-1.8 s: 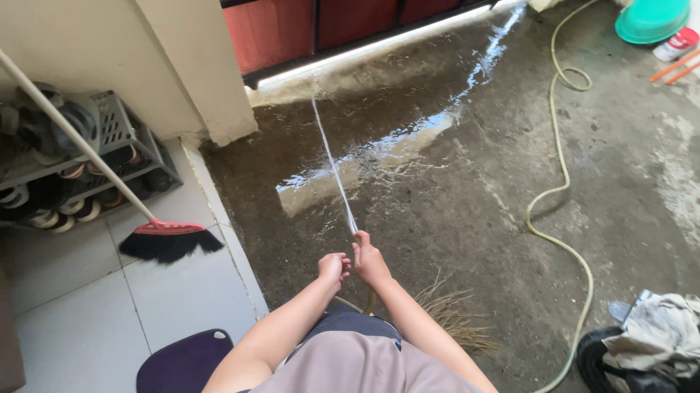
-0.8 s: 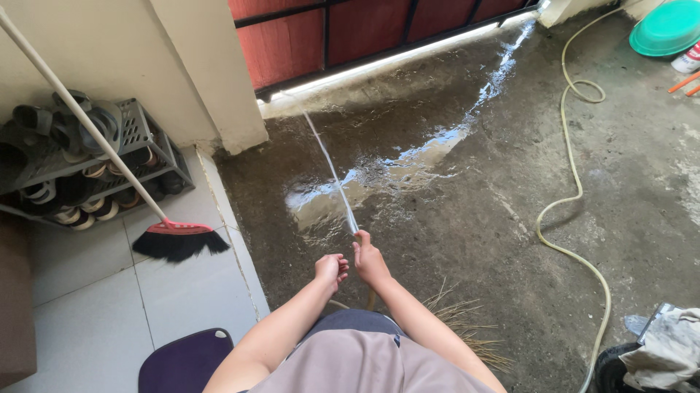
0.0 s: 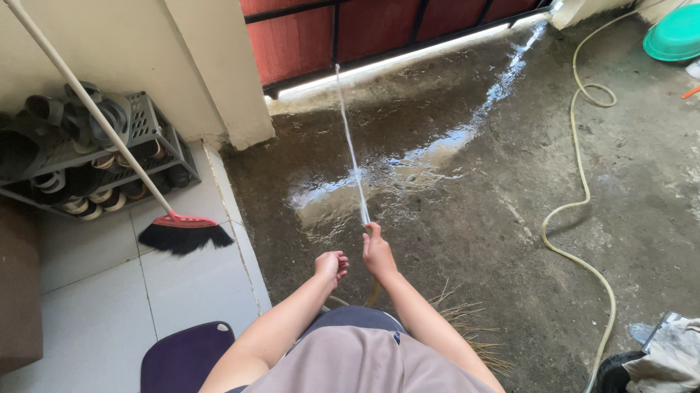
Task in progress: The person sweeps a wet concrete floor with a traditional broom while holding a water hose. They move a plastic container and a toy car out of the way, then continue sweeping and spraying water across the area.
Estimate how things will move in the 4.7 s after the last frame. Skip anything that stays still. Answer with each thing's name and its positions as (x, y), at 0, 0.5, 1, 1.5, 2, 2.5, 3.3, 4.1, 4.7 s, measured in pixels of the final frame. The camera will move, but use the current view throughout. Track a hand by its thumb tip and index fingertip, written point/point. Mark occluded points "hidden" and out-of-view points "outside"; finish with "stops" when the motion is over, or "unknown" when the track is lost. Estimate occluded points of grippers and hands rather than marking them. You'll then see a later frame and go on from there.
pale yellow water hose: (374, 296) (372, 294) (370, 291) (373, 287) (389, 266) (387, 248) (384, 247) (392, 250) (333, 219)
straw stick broom: (454, 325) (454, 325) (454, 325) (454, 325) (454, 325) (454, 325) (454, 325) (449, 313) (368, 197)
left hand: (338, 254)/(342, 251) (334, 253)/(339, 249) (336, 252)/(340, 249) (354, 254)/(361, 254) (382, 273)/(380, 293) (381, 262)/(380, 279) (370, 265)/(363, 279) (377, 255)/(366, 262) (319, 228)/(313, 242)
right hand: (366, 235)/(370, 225) (353, 240)/(356, 229) (368, 236)/(374, 227) (378, 233)/(386, 227) (403, 222)/(402, 223) (400, 199)/(397, 198) (420, 260)/(420, 263) (407, 391)/(406, 392) (336, 294)/(349, 273)

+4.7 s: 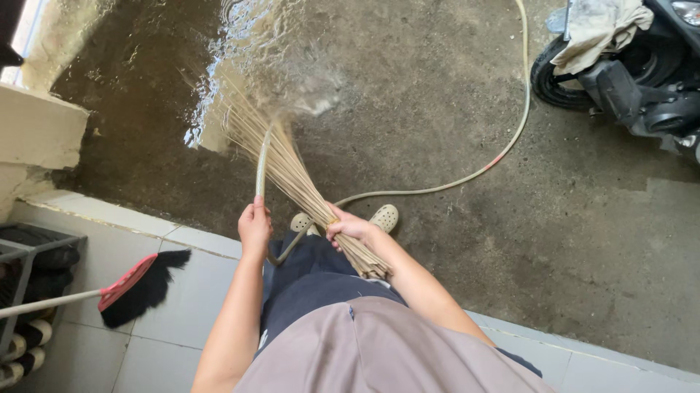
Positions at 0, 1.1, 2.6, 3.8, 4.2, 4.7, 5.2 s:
pale yellow water hose: (261, 175) (193, 183) (129, 18) outside outside outside outside
straw stick broom: (301, 188) (235, 170) outside outside outside outside outside
left hand: (259, 197)/(268, 213) (196, 208)/(215, 219) (132, 41)/(155, 57) outside outside outside outside
right hand: (331, 235)/(323, 202) (283, 209)/(274, 184) (269, 53)/(262, 29) (104, 11)/outside (243, 28)/outside (386, 6)/outside outside

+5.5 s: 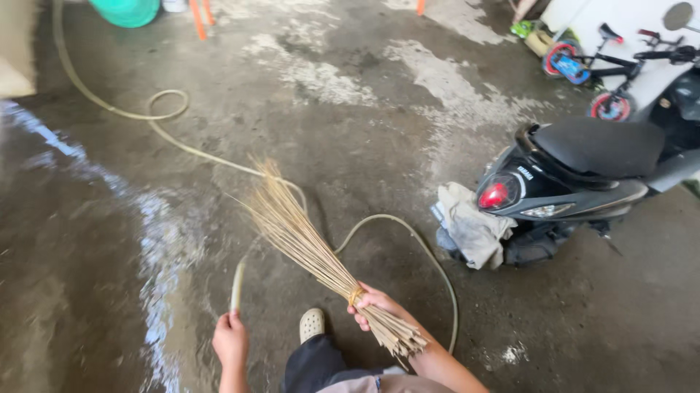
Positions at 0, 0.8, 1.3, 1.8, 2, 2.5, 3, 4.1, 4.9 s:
pale yellow water hose: (236, 289) (388, 76) (437, 20) outside outside outside outside outside (532, 1)
straw stick broom: (323, 262) (452, 83) (487, 21) outside outside outside outside outside outside
left hand: (234, 308)/(232, 312) (382, 84)/(377, 91) (430, 25)/(426, 33) outside outside outside outside outside outside/(527, 5)
right hand: (362, 304)/(347, 283) (457, 134)/(448, 138) (484, 70)/(476, 72) (505, 34)/(498, 36) (522, 27)/(515, 31) (548, 12)/(542, 16) outside outside (555, 12)/(551, 15)

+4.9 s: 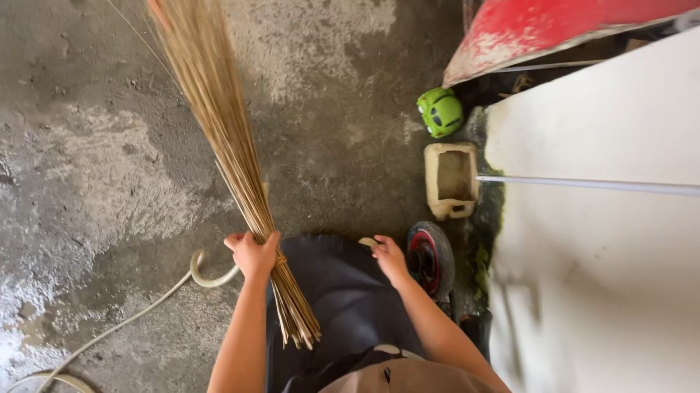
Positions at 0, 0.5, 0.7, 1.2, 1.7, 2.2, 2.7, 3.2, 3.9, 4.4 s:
pale yellow water hose: (215, 282) (196, 216) (199, 197) (202, 220) (190, 208) (145, 270) (171, 256) (176, 254) (168, 247) (173, 239)
straw stick broom: (238, 180) (237, 141) (239, 133) (233, 142) (217, 163) (170, 190) (199, 182) (208, 174) stops
cut-open beige plastic jerrycan: (451, 179) (451, 179) (452, 176) (448, 172) (405, 169) (309, 163) (279, 163) (267, 167) (226, 193) (245, 179)
left hand: (276, 234)/(256, 240) (257, 198)/(237, 194) (243, 191)/(223, 184) (240, 202)/(220, 202) (227, 214)/(204, 206) (187, 241)/(168, 241) (219, 238)/(206, 239) (214, 235)/(206, 235) (195, 220)/(191, 219) (199, 210)/(197, 210)
right hand: (375, 246)/(376, 235) (409, 195)/(429, 186) (427, 195)/(446, 192) (420, 188)/(430, 180) (389, 195)/(389, 189) (321, 189)/(313, 187) (283, 190)/(284, 189) (274, 193)/(270, 175) (225, 215)/(211, 204) (246, 200)/(236, 193)

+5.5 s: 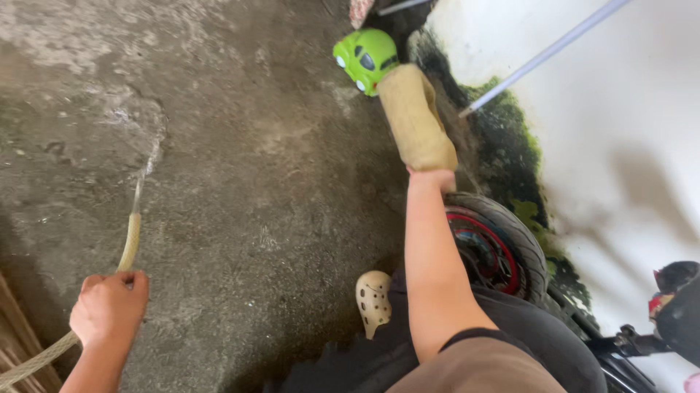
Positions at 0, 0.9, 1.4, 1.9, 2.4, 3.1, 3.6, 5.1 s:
pale yellow water hose: (130, 246) (178, 246) (186, 253) (201, 239) (217, 241) (240, 227) (248, 218) (219, 240)
cut-open beige plastic jerrycan: (417, 120) (399, 133) (422, 130) (426, 118) (426, 130) (428, 125) (431, 135) (431, 135)
green toy car: (365, 58) (365, 58) (365, 58) (365, 58) (365, 58) (365, 58) (365, 58) (329, 74)
left hand: (137, 274)/(130, 279) (177, 279)/(166, 279) (186, 283)/(175, 282) (200, 269)/(191, 270) (216, 268)/(206, 272) (238, 252)/(228, 258) (248, 246)/(238, 252) (225, 270)/(216, 270)
right hand: (448, 168)/(446, 156) (348, 174)/(350, 144) (401, 173)/(415, 150) (431, 153)/(439, 135) (428, 158)/(428, 155) (433, 154)/(439, 146) (397, 138)/(420, 107) (327, 92)/(350, 55)

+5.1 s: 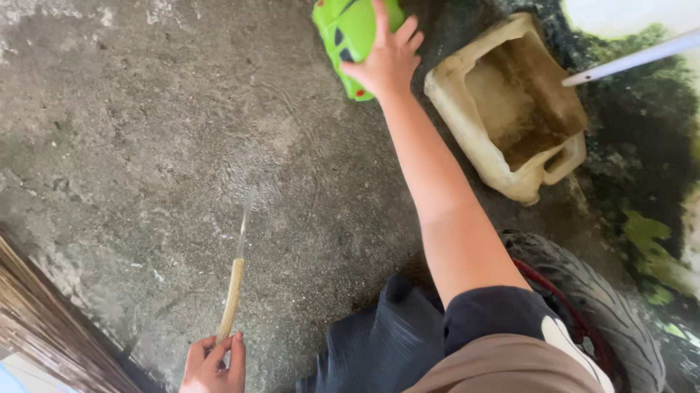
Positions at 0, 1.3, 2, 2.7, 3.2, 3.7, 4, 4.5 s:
pale yellow water hose: (232, 298) (264, 240) (204, 299) (148, 388) outside outside outside outside
straw stick broom: (49, 327) (49, 327) (49, 327) (49, 327) (40, 384) outside outside hidden
green toy car: (355, 38) (350, 54) (377, 78) (514, 106) stops
left hand: (239, 337)/(231, 336) (277, 275)/(270, 276) (212, 339)/(209, 348) unknown
right hand: (352, 72)/(384, 7) (346, 64)/(374, 5) (376, 104)/(409, 38) (255, 326)/(233, 313) outside outside outside outside

